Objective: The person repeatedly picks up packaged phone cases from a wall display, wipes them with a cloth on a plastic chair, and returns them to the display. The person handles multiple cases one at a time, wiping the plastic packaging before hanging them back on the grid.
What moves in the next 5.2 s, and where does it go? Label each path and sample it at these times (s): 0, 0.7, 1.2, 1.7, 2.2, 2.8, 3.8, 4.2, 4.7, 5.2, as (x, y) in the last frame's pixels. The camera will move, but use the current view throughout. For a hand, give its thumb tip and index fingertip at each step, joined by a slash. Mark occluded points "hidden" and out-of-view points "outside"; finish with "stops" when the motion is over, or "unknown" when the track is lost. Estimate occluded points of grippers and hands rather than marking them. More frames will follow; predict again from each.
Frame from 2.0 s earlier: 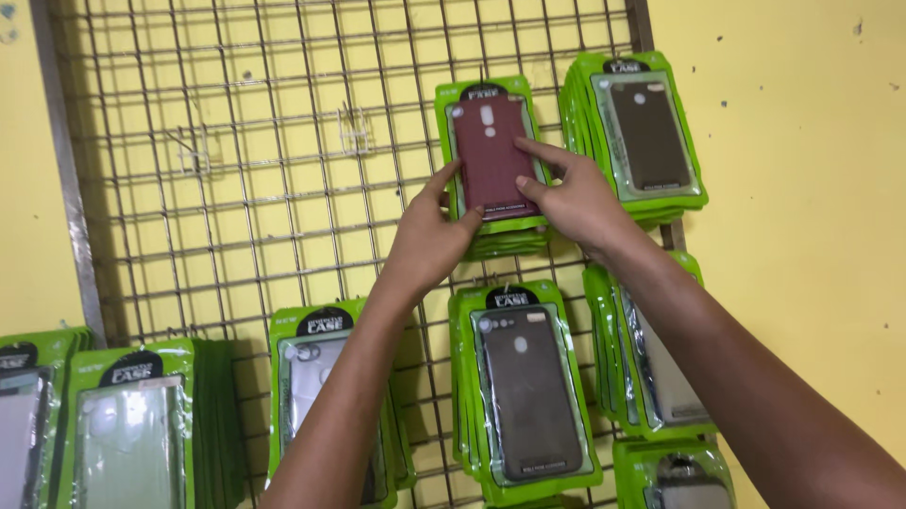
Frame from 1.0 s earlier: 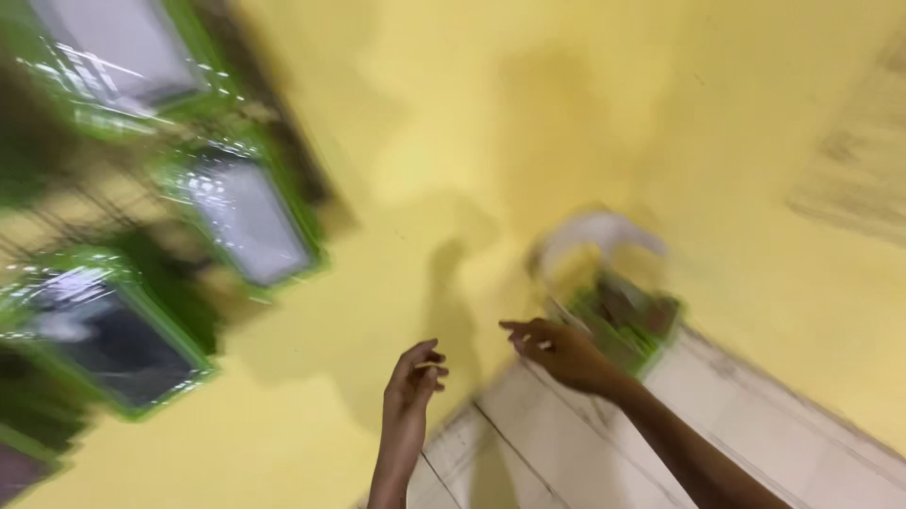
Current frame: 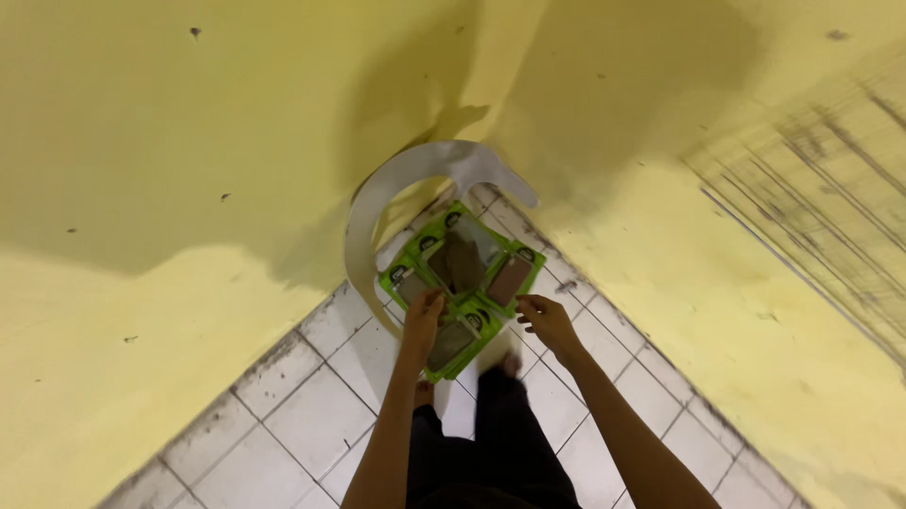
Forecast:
smoky grey phone case in green packaging: (411, 287) (411, 287) (452, 267) (567, 281) (554, 297) (509, 289) (480, 304) (480, 310) (517, 336) (524, 347)
grey-brown wiping cloth: (459, 262) (477, 232) (486, 219) (553, 194) (564, 228) (588, 304) (562, 336) (522, 254) (498, 272) (488, 266)
left hand: (440, 301)/(442, 291) (475, 264)/(434, 271) (464, 271)/(442, 258) (542, 257)/(523, 230) (545, 277)/(513, 246) (497, 324)/(503, 263) (450, 336)/(466, 278) (447, 353)/(452, 298) (485, 344)/(494, 330) (493, 350)/(500, 342)
right hand: (523, 305)/(519, 298) (496, 270)/(480, 242) (507, 240)/(494, 229) (563, 254)/(554, 207) (554, 261)/(531, 209) (588, 343)/(553, 296) (558, 377)/(520, 344) (544, 255)/(528, 239) (506, 263)/(504, 256) (515, 260)/(513, 243)

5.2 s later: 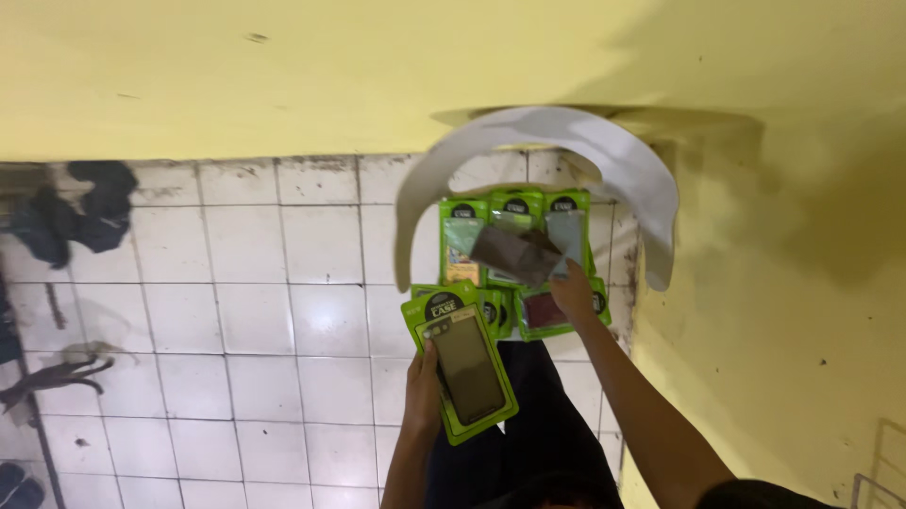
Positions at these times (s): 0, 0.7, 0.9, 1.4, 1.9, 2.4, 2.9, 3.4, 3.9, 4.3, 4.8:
smoky grey phone case in green packaging: (462, 362) (169, 489) outside outside hidden hidden hidden hidden hidden hidden hidden
grey-brown wiping cloth: (517, 253) (598, 235) stops
left hand: (426, 340)/(447, 335) (96, 495)/(159, 442) outside outside unknown
right hand: (549, 271)/(563, 252) (158, 459)/(180, 448) outside outside unknown

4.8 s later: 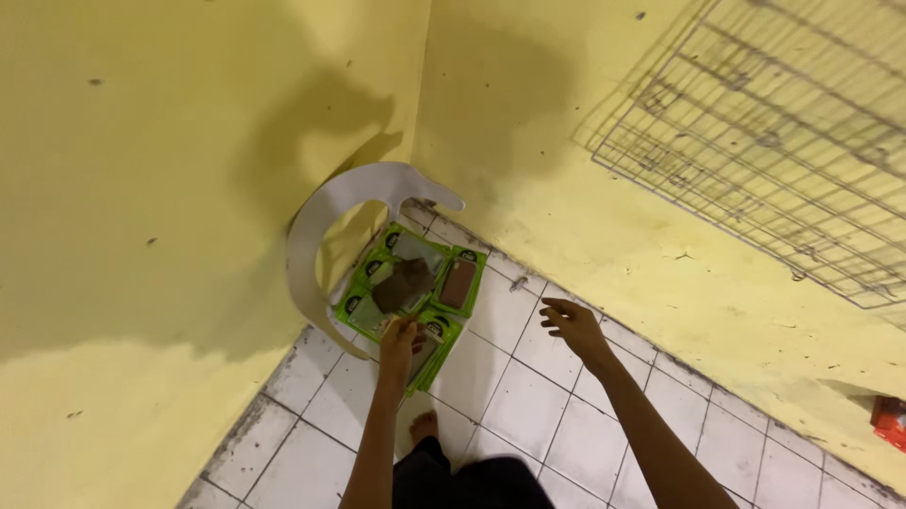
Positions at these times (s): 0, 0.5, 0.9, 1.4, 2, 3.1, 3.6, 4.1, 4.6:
maroon phone case in green packaging: (459, 281) (459, 281) (481, 269) (480, 254) (480, 307) (430, 291) (424, 314) stops
grey-brown wiping cloth: (403, 284) (403, 284) (403, 284) (403, 284) (403, 284) (429, 266) (407, 282) (413, 176) (395, 334)
left hand: (412, 327)/(418, 320) (457, 277)/(454, 272) (467, 283)/(463, 281) (473, 286)/(469, 284) (478, 306)/(460, 311) (430, 293)/(419, 286) (400, 317)/(411, 283) (396, 324)/(410, 296) (391, 328)/(394, 297)
right hand: (550, 312)/(545, 303) (489, 262)/(505, 258) (492, 268)/(503, 267) (490, 253)/(497, 254) (457, 262)/(453, 252) (459, 303)/(450, 276) (433, 320)/(400, 261) (440, 200)/(410, 188) (440, 368)/(390, 320)

